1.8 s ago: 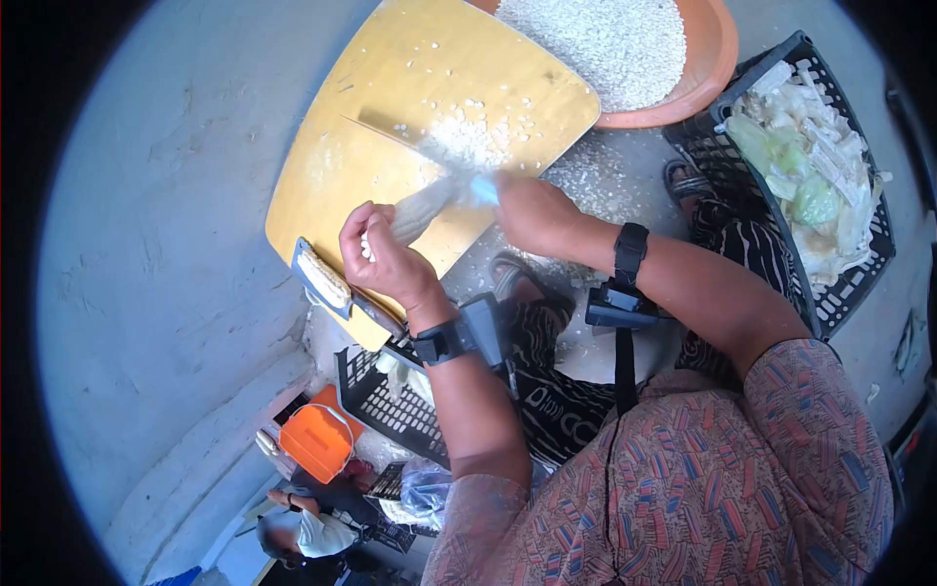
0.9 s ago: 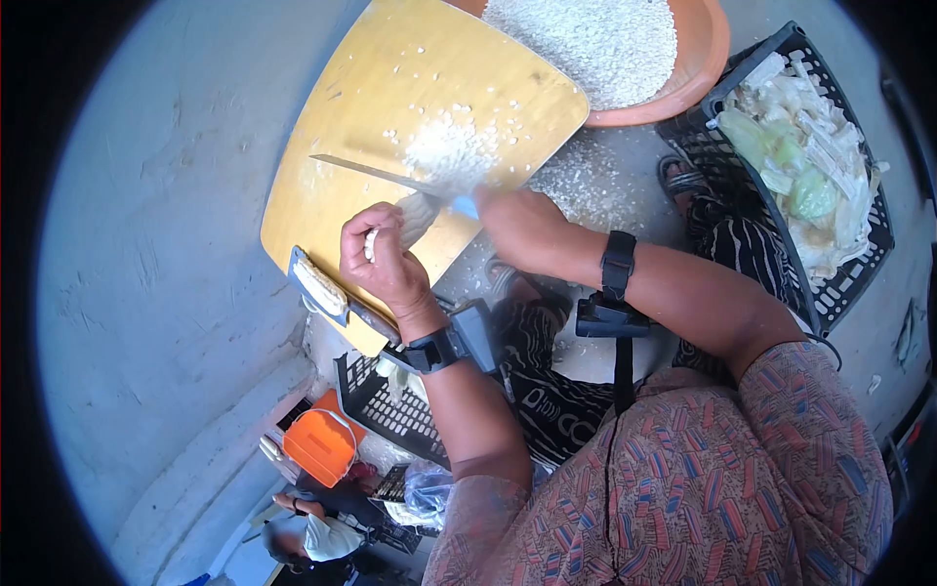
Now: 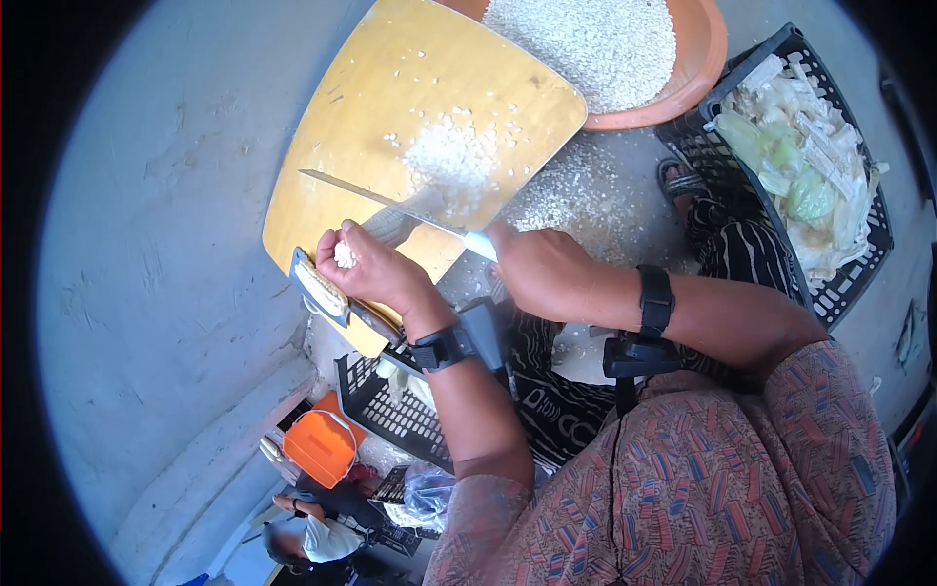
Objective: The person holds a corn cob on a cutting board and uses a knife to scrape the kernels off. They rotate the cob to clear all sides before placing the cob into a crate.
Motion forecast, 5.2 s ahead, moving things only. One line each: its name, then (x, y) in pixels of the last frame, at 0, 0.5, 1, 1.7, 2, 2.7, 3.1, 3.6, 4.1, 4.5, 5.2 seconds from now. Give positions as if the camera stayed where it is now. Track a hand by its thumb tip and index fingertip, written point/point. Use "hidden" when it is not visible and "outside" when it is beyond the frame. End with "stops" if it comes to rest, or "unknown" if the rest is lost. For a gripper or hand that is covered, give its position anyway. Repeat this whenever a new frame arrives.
white corn cob: (387, 230) (388, 228) (391, 221) (374, 243) (311, 291) (313, 304) (314, 301) (314, 291) (314, 291) (318, 267) (409, 181)
long knife with light blue handle: (403, 209) (407, 199) (407, 188) (408, 177) (395, 230) (469, 156) (548, 32) (455, 280) (508, 56) (413, 134) (434, 77)
small pile of white corn kernels: (449, 154) (449, 154) (449, 154) (449, 154) (449, 154) (472, 127) hidden hidden hidden hidden hidden
left hand: (346, 227)/(336, 233) (349, 221)/(345, 228) (357, 212)/(351, 221) (349, 251)/(329, 259) (296, 335)/(294, 338) (294, 344)/(294, 343) (293, 341)/(292, 341) (290, 332)/(289, 332) (291, 335)/(290, 334) (291, 313)/(290, 311) (359, 224)/(356, 219)
right hand: (510, 270)/(511, 249) (511, 259)/(506, 237) (507, 240)/(502, 219) (492, 233)/(498, 212) (486, 267)/(490, 244) (555, 200)/(566, 182) (599, 96)/(619, 89) (534, 291)/(536, 272) (556, 123)/(571, 111) (488, 168)/(501, 153) (471, 145)/(485, 147)

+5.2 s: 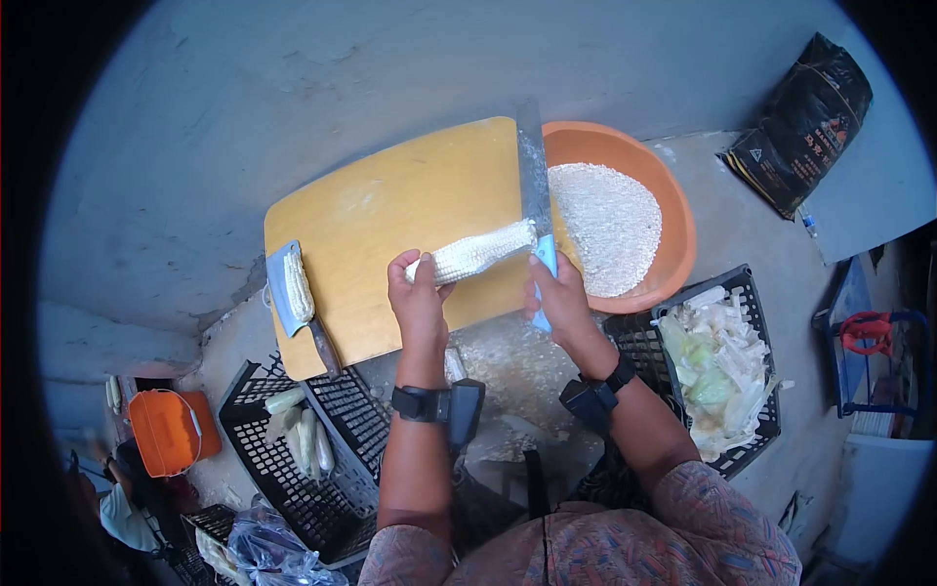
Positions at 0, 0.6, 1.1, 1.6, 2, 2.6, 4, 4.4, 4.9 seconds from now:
white corn cob: (473, 255) (462, 237) (442, 243) (433, 259) (448, 272) (466, 265) (463, 270) stops
long knife with light blue handle: (537, 205) (478, 204) (458, 220) (454, 254) (461, 273) (467, 256) (459, 244) (479, 279) (462, 252)
left hand: (418, 257)/(414, 252) (471, 258)/(449, 242) (448, 253)/(423, 238) (432, 259)/(410, 238) (419, 247)/(415, 243) (442, 241)/(441, 234) (439, 242)/(436, 235) stops
right hand: (530, 258)/(532, 266) (497, 276)/(500, 275) (492, 306)/(495, 291) (508, 334)/(515, 312) (520, 358)/(529, 344) (527, 346)/(527, 335) (504, 323)/(504, 313) (528, 366)/(530, 353) (509, 333)/(507, 321)

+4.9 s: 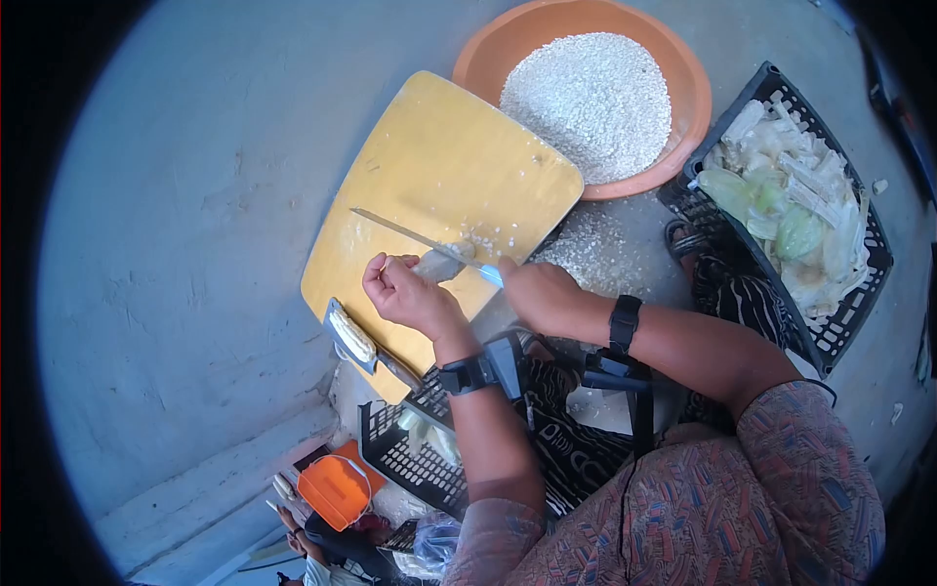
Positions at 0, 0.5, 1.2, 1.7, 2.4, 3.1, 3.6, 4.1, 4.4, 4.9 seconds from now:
long knife with light blue handle: (430, 243) (450, 256) (436, 234) (458, 249) (443, 230) (465, 232) (428, 268) (443, 267) (426, 247) (448, 264)
left hand: (390, 260)/(384, 257) (388, 265)/(378, 260) (395, 256)/(386, 253) (386, 261)/(378, 257) (390, 264)/(379, 260) (376, 273)/(366, 268) (374, 262)/(368, 260) (392, 258)/(385, 254) (405, 254)/(399, 251) (399, 258)/(394, 261)
right hand: (522, 289)/(517, 277) (544, 314)/(538, 293) (517, 282)/(512, 268) (541, 315)/(537, 297) (518, 289)/(519, 275) (527, 291)/(534, 279) (530, 317)/(535, 301) (561, 320)/(554, 305) (527, 292)/(516, 272) (546, 322)/(550, 297)

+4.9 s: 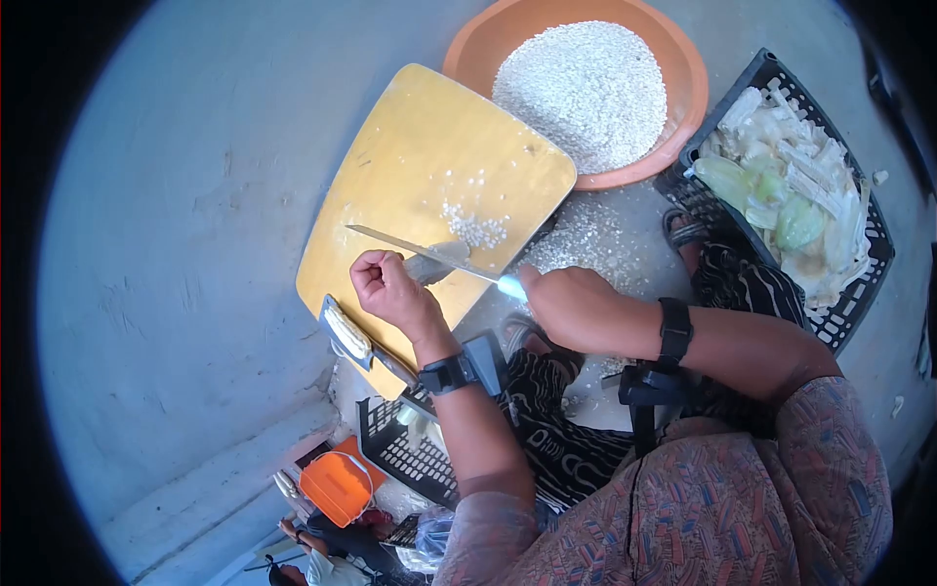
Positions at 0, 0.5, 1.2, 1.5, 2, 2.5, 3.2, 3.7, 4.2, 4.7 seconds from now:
long knife with light blue handle: (438, 258) (419, 237) (426, 239) (435, 241) (442, 236) (424, 238) (420, 272) (417, 251) (432, 262) (414, 246)
left hand: (388, 254)/(383, 256) (392, 252)/(384, 255) (393, 256)/(384, 257) (397, 250)/(391, 253) (406, 252)/(400, 252) (388, 254)/(379, 256) (356, 268)/(357, 270) (373, 252)/(371, 260) (366, 258)/(365, 268) (377, 252)/(374, 263)
right hand: (539, 316)/(543, 289) (513, 285)/(504, 271) (513, 282)/(508, 275) (513, 284)/(508, 273) (517, 277)/(514, 269) (500, 296)/(507, 281) (521, 326)/(523, 305) (511, 300)/(507, 283) (531, 320)/(529, 297) (500, 287)/(494, 273)

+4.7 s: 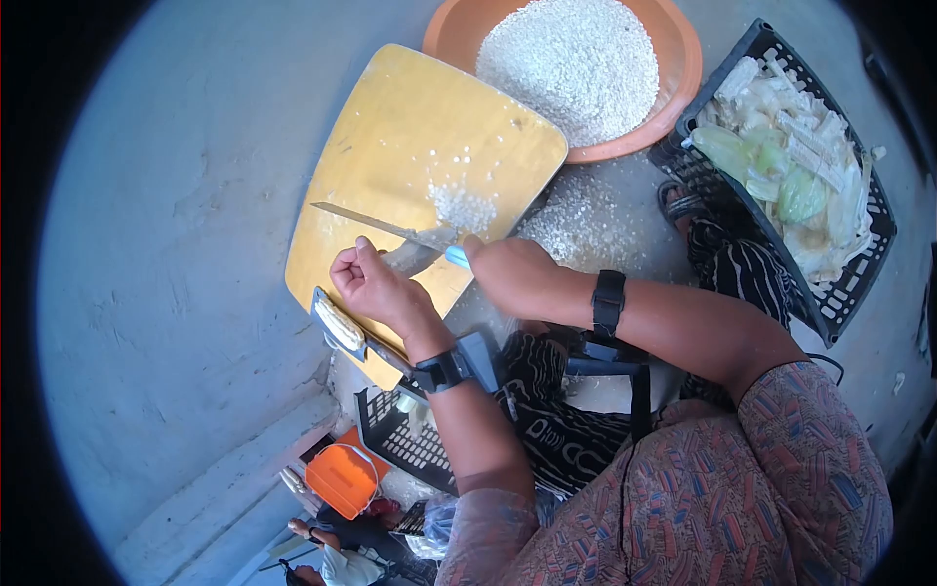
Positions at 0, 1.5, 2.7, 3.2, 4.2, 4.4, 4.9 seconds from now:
long knife with light blue handle: (398, 231) (427, 222) (412, 240) (407, 236) (398, 243) (407, 249) (417, 221)
left hand: (359, 241)/(356, 253) (372, 240)/(365, 252) (362, 252)/(358, 264) (359, 250)/(352, 252) (354, 265)/(349, 263) (352, 266)/(347, 264) (360, 255)/(354, 256)
right hand: (491, 269)/(484, 255) (511, 283)/(510, 260) (513, 301)/(513, 280) (507, 301)/(511, 281) (506, 295)/(497, 274) (521, 299)/(512, 277) (507, 279)/(503, 263)

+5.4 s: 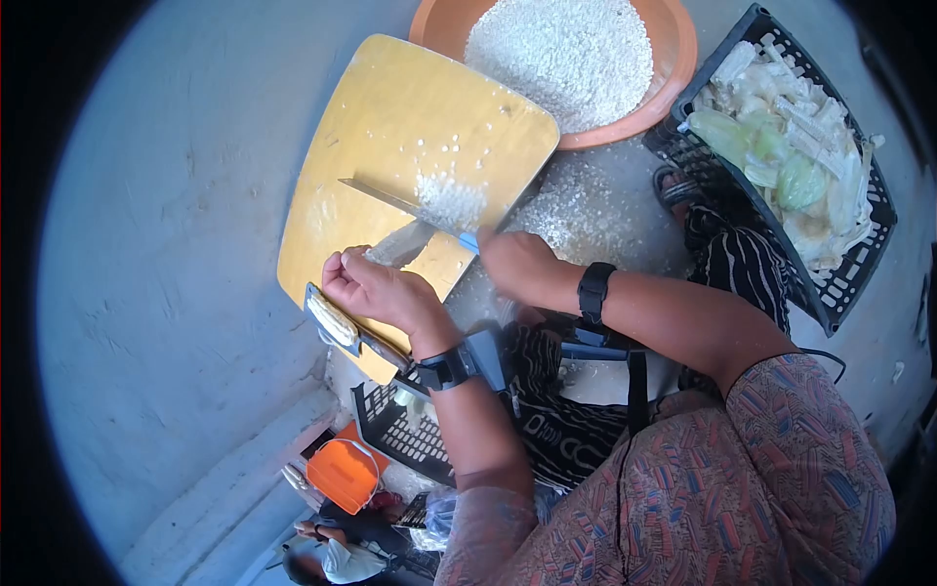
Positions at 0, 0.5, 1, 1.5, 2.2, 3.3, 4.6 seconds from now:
long knife with light blue handle: (414, 211) (385, 228) (392, 235) (380, 226) (390, 236) (402, 227) (376, 231)
left hand: (349, 257)/(343, 256) (336, 256)/(325, 255) (351, 244)/(349, 248) (349, 253)/(338, 250) (345, 259)/(334, 257) (344, 260)/(331, 260) (336, 268)/(323, 267)
right hand: (497, 262)/(495, 246) (480, 283)/(487, 265) (508, 291)/(505, 267) (480, 279)/(477, 259) (498, 281)/(489, 261) (498, 280)/(493, 263) (468, 282)/(474, 262)

